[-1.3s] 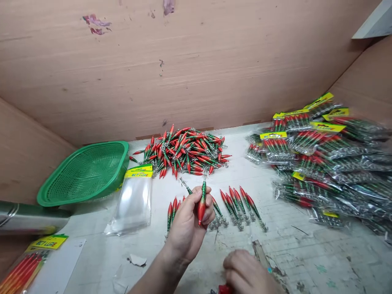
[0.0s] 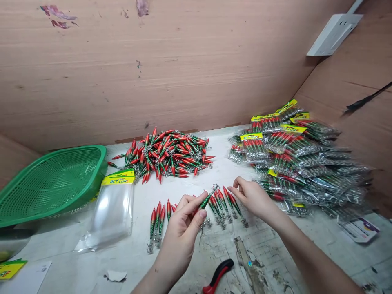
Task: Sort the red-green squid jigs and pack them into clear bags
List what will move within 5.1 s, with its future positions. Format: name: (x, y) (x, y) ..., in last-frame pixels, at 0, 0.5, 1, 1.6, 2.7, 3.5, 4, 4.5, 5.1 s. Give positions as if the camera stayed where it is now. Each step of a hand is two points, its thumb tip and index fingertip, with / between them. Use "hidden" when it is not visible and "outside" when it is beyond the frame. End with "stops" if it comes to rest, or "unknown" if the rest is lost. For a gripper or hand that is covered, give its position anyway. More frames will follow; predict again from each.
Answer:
red-green squid jig: (236, 193) (247, 192) (238, 209) (235, 211) stops
red-green squid jig: (205, 203) (201, 202) (158, 187) (133, 227) (146, 228) (146, 228) hidden hidden hidden
red-green squid jig: hidden hidden hidden hidden (150, 153) (136, 143) (149, 174) (171, 181) (174, 179)
left hand: (207, 208)/(209, 192) (199, 204)/(206, 197) (158, 188)/(159, 175) (139, 218)/(139, 197) (158, 154)/(155, 151) (135, 148)/(139, 151) (151, 183)/(152, 178) (172, 188)/(173, 185) (176, 188)/(175, 182)
right hand: (230, 187)/(235, 192) (246, 189)/(249, 194) (235, 194)/(242, 205) (230, 197)/(240, 205) (232, 195)/(241, 203) (237, 198)/(245, 207) (213, 155)/(213, 156) (203, 148)/(205, 147) (207, 136)/(206, 140)

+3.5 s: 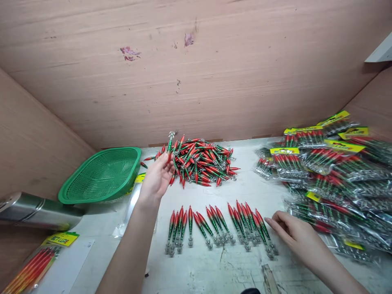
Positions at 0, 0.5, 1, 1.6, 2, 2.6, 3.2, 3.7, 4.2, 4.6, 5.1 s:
red and black pliers: (250, 292) (250, 292) (250, 292) (250, 292) (250, 292) (250, 292) (250, 292) (245, 267) (242, 245) (239, 231) (238, 229)
red-green squid jig: (170, 149) (180, 180) (197, 187) (198, 186) (198, 187) (198, 190) (212, 203) (205, 195) (209, 196) (218, 198) (217, 200)
red-green squid jig: hidden hidden (228, 156) (229, 148) (254, 142) (233, 193) (224, 198) (211, 198) (212, 202) (213, 198) (213, 194)
left hand: (169, 153)/(171, 156) (184, 187)/(183, 182) (202, 196)/(201, 192) (205, 196)/(202, 189) (207, 197)/(203, 190) (204, 195)/(209, 194) (221, 210)/(225, 203) (217, 206)/(220, 199) (219, 208)/(217, 198) (226, 214)/(227, 207) (225, 214)/(228, 205)
right hand: (266, 217)/(276, 230) (239, 166)/(238, 168) (227, 157)/(230, 157) (233, 147)/(231, 150) (253, 142)/(255, 144) (242, 202)/(245, 204) (228, 214)/(235, 223) unknown

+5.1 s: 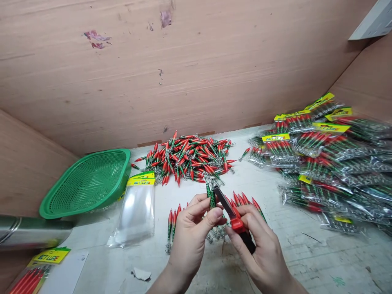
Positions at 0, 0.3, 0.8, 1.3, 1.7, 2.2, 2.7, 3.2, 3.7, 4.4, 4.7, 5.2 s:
red and black pliers: (236, 224) (237, 224) (238, 228) (231, 291) stops
red-green squid jig: (212, 198) (211, 199) (213, 202) (195, 201) (236, 226) (160, 230) (164, 231) (164, 231) hidden hidden hidden hidden
red-green squid jig: (208, 191) (208, 191) (206, 190) (203, 188) (233, 214) (283, 210) (270, 213) stops
red-green squid jig: hidden hidden hidden hidden hidden hidden hidden (210, 172) (210, 180) (219, 209) (220, 210) (196, 227)
red-green squid jig: hidden hidden hidden hidden hidden hidden hidden (223, 168) (241, 159) (233, 202) (234, 203) (232, 214)
left hand: (222, 210)/(225, 201) (223, 210)/(226, 197) (224, 211)/(228, 201) (196, 194)/(202, 195) (234, 231)/(234, 221) (150, 224)/(164, 223) (174, 206)/(182, 202) (213, 169)/(206, 173) (210, 172)/(209, 178) (217, 195)/(221, 186) (216, 197)/(222, 188) (197, 218)/(195, 219)
right hand: (232, 228)/(235, 236) (232, 230)/(233, 236) (231, 235)/(235, 242) (243, 286)/(236, 291) (240, 225)/(225, 223) (280, 204)/(276, 209) (253, 187)/(247, 187) (226, 168)/(225, 173) (246, 158)/(240, 154) (234, 189)/(228, 186) (234, 189)/(228, 187) (226, 206)/(225, 207)

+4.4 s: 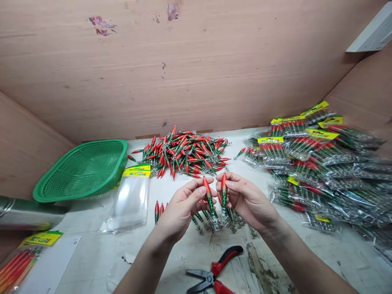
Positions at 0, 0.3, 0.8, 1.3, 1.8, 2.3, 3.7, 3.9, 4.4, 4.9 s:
red-green squid jig: (209, 199) (210, 200) (187, 217) (186, 218) (189, 218) (189, 218) (189, 218) hidden hidden hidden
red-green squid jig: (224, 194) (224, 195) (223, 208) (220, 207) (225, 207) (225, 207) (225, 207) (225, 207) hidden hidden
red-green squid jig: hidden hidden hidden hidden hidden (195, 167) (212, 183) (211, 178) (203, 179) (198, 176)
red-green squid jig: hidden hidden hidden hidden hidden (212, 164) (235, 164) (238, 162) (236, 165) (233, 168)
left hand: (209, 188)/(214, 180) (208, 189)/(215, 182) (189, 209)/(187, 211) (185, 207)/(180, 197) (193, 186)/(194, 182) (195, 171)/(199, 172) (211, 179)/(212, 182) (209, 179)/(211, 179) (206, 180)/(200, 175) (197, 174)/(192, 169)
right hand: (225, 183)/(220, 180) (225, 182)/(220, 182) (217, 201)/(216, 202) (219, 200)/(219, 198) (218, 184)/(218, 187) (212, 166)/(212, 166) (233, 162)/(236, 165) (237, 161)/(239, 163) (240, 163)/(236, 160) (236, 166)/(230, 162)

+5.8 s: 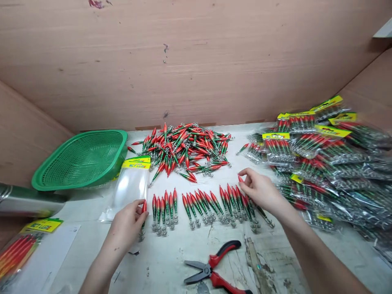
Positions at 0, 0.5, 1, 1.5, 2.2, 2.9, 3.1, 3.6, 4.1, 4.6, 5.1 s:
red-green squid jig: (143, 217) (153, 212) hidden hidden (148, 217) (148, 217) (148, 217) (148, 217) (148, 217) hidden hidden
red-green squid jig: (244, 189) (262, 205) (262, 206) (262, 207) hidden hidden hidden hidden hidden hidden hidden
red-green squid jig: hidden hidden (188, 177) (184, 176) (156, 200) (208, 203) (218, 202) (213, 211) (211, 206) stops
red-green squid jig: hidden hidden (212, 164) (216, 164) (225, 198) (226, 197) (230, 198) (225, 207) (219, 206) stops
left hand: (147, 210)/(147, 204) (157, 199)/(159, 195) (184, 180)/(190, 181) (185, 172)/(184, 169) (161, 197)/(159, 191) (204, 208)/(209, 202) (223, 206)/(222, 205) (214, 207)/(216, 209) (205, 195)/(209, 195) (192, 169)/(199, 168) (195, 166)/(194, 160)
right hand: (241, 185)/(238, 180) (255, 189)/(255, 195) (217, 166)/(212, 171) (221, 165)/(221, 166) (222, 188)/(223, 191) (224, 189)/(224, 191) (228, 190)/(229, 194) (219, 197)/(219, 199) (217, 190)/(218, 191) (232, 161)/(228, 162) (222, 170)/(223, 170)

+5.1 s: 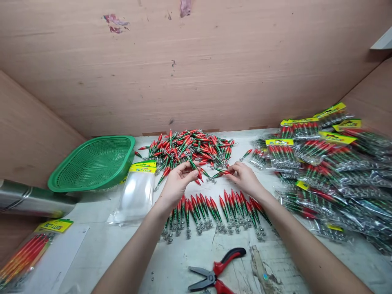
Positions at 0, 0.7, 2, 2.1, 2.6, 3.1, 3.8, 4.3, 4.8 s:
red-green squid jig: (194, 167) (207, 186) (161, 204) (166, 210) (146, 225) (146, 219) (211, 279) (231, 282) (252, 293)
red-green squid jig: (222, 173) (220, 189) (249, 212) (247, 210) (276, 202) (271, 205) (274, 209) stops
left hand: (199, 170)/(199, 164) (214, 193)/(209, 185) (163, 194)/(160, 180) (168, 201)/(165, 184) (152, 212)/(147, 203) (156, 212)/(154, 201) (187, 263)/(184, 267) (211, 273)/(220, 270) (227, 278)/(226, 281)
right hand: (226, 175)/(227, 175) (225, 194)/(225, 205) (252, 207)/(256, 209) (249, 212)/(252, 213) (274, 200)/(279, 204) (268, 205)/(272, 209) outside/(229, 267) outside outside

